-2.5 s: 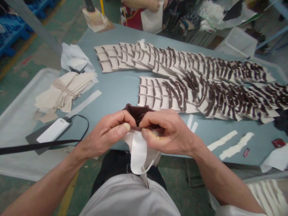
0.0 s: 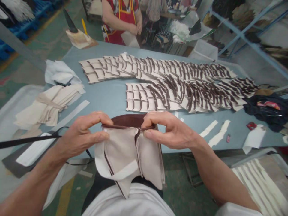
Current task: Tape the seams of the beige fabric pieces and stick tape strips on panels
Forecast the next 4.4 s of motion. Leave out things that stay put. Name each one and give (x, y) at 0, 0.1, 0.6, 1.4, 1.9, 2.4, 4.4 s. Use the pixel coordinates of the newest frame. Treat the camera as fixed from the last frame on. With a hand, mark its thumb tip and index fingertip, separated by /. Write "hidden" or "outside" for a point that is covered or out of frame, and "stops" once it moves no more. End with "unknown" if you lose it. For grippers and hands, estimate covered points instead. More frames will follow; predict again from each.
beige fabric pouch with brown lining: (133, 153) (135, 155) (129, 154) (116, 144) (121, 141) (120, 138) (120, 135)
left hand: (113, 135)/(110, 132) (123, 150)/(120, 132) (127, 134)/(122, 139) (110, 127)/(114, 130) (105, 130)/(117, 131) (109, 127)/(115, 124) (101, 123)/(114, 123)
right hand: (143, 133)/(148, 138) (140, 133)/(145, 139) (131, 133)/(136, 137) (122, 128)/(122, 131) (122, 132)/(126, 132) (120, 130)/(124, 129) (117, 121)/(124, 122)

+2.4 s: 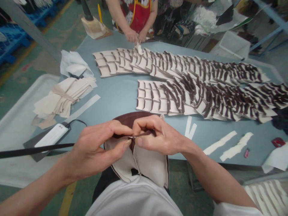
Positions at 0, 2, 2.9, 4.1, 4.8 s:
beige fabric pouch with brown lining: (137, 155) (136, 150) (131, 147) (120, 163) (123, 160)
left hand: (124, 138)/(131, 135) (116, 131)/(129, 133) (124, 128)/(119, 137) (130, 143)/(108, 144) (114, 150)/(116, 147)
right hand: (137, 145)/(142, 144) (134, 133)/(142, 135) (138, 132)/(134, 136) (125, 147)/(136, 154) (128, 142)/(132, 147)

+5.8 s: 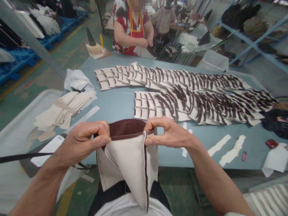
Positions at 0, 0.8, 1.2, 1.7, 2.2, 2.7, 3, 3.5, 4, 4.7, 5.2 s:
beige fabric pouch with brown lining: (129, 159) (137, 160) (142, 161) (138, 165) (139, 163) (138, 163) (138, 158) (138, 158) (139, 158) (138, 156) (138, 155)
left hand: (108, 139)/(99, 150) (130, 143)/(134, 148) (129, 143)/(134, 148) (132, 146)/(128, 155) (131, 148)/(135, 156) (131, 150)/(128, 155) (128, 147)/(128, 154) (130, 145)/(131, 151) (128, 143)/(128, 147) (129, 138)/(133, 142) (128, 145)/(135, 147)
right hand: (139, 143)/(148, 138) (135, 152)/(144, 148) (134, 154)/(143, 148) (132, 158)/(142, 150) (136, 148)/(143, 149) (134, 148)/(137, 149) (136, 145)/(137, 147) (141, 138)/(140, 146) (139, 137)/(139, 140) (138, 143)/(136, 140) (143, 145)/(141, 147)

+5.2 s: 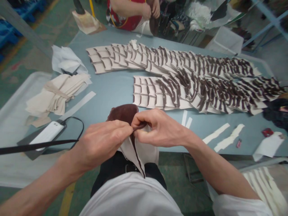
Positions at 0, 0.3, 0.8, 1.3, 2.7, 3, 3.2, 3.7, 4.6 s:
beige fabric pouch with brown lining: (134, 143) (138, 148) (139, 148) (131, 141) (133, 136) (133, 137) (135, 136) (139, 136) (133, 139)
white tape strip: hidden (106, 114) (110, 112) hidden (107, 112) (117, 102) (122, 96) (122, 90) (120, 100)
left hand: (124, 132)/(131, 135) (122, 133)/(133, 133) (123, 133)/(129, 127) (130, 134)/(129, 141) (132, 138)/(119, 152) unknown
right hand: (140, 133)/(138, 135) (135, 134)/(135, 134) (138, 134)/(139, 136) (141, 132)/(138, 136) (138, 137)/(138, 136) (143, 141)/(151, 126) (143, 135)/(156, 130) (135, 132)/(148, 130) (131, 134)/(139, 129)

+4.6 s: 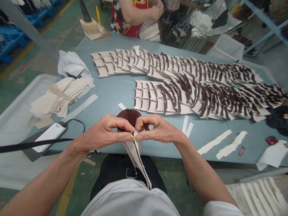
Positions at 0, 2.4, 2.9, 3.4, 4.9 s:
white tape strip: (122, 106) hidden hidden hidden (107, 116)
white tape strip: (185, 124) (185, 124) (184, 126) (180, 123) (138, 131)
right hand: (132, 141)/(139, 136) (180, 127)/(180, 128) (185, 119)/(188, 119) (180, 118)/(181, 121) (140, 130)/(145, 138)

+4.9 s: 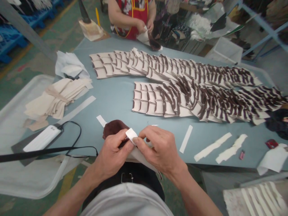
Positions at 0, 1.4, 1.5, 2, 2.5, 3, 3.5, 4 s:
beige fabric pouch with brown lining: (128, 149) (128, 139) (127, 139) (125, 141) (125, 143) (122, 145) (121, 145) (119, 137)
white tape strip: (101, 121) (101, 123) (100, 124) (98, 123) (98, 124) (94, 128) (93, 127) (91, 127)
white tape strip: (134, 137) (140, 135) (139, 135) (135, 135) (135, 137) (130, 136) (127, 138) (130, 149)
left hand: (134, 139)/(130, 147) (133, 129)/(132, 139) (132, 128)/(132, 139) (130, 129)/(130, 138) (128, 129)/(128, 140) (128, 137)/(128, 137) (126, 138)/(125, 139) (123, 139)/(124, 142)
right hand: (136, 136)/(141, 144) (140, 132)/(143, 138) (139, 132)/(142, 137) (135, 131)/(140, 138) (134, 133)/(141, 140) (131, 132)/(138, 140) (129, 133)/(135, 141) (125, 133)/(131, 144)

